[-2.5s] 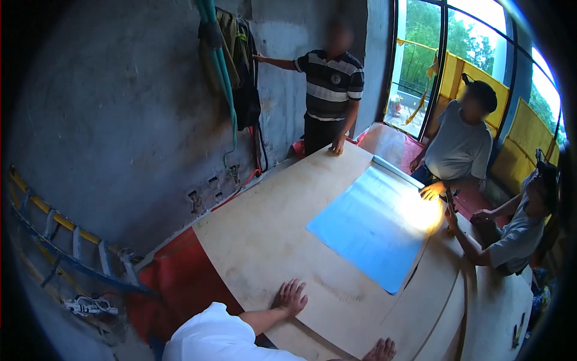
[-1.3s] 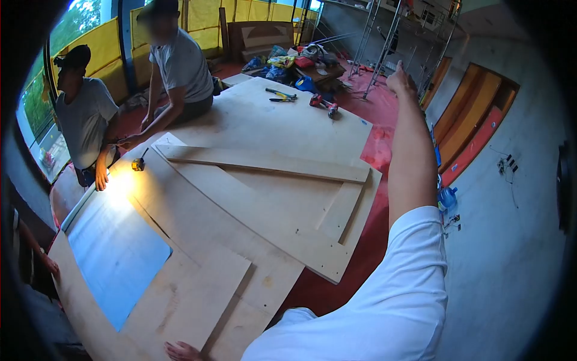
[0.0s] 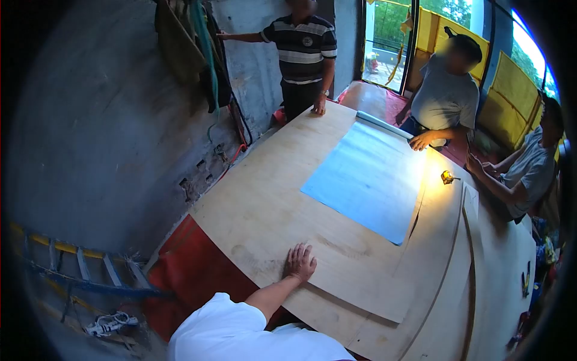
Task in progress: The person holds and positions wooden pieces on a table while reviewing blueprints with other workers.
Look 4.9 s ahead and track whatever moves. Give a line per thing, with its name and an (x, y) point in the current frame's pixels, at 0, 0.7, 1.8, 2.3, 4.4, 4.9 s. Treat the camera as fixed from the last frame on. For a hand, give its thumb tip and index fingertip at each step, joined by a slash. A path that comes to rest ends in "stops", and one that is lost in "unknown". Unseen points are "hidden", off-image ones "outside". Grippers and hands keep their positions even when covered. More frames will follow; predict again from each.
left hand: (314, 259)/(310, 245) (314, 259)/(309, 247) (193, 326)/(191, 322) (211, 325)/(210, 322) (257, 265)/(249, 260) (258, 265)/(250, 264)

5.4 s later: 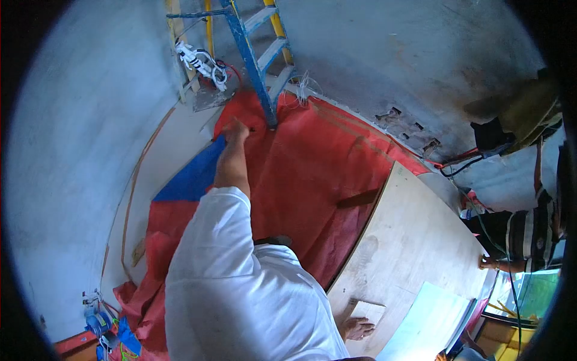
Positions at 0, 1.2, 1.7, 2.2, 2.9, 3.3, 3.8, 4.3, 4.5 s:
left hand: (244, 127)/(237, 120) (232, 133)/(227, 127) (337, 265)/(360, 246) (343, 268)/(359, 248) stops

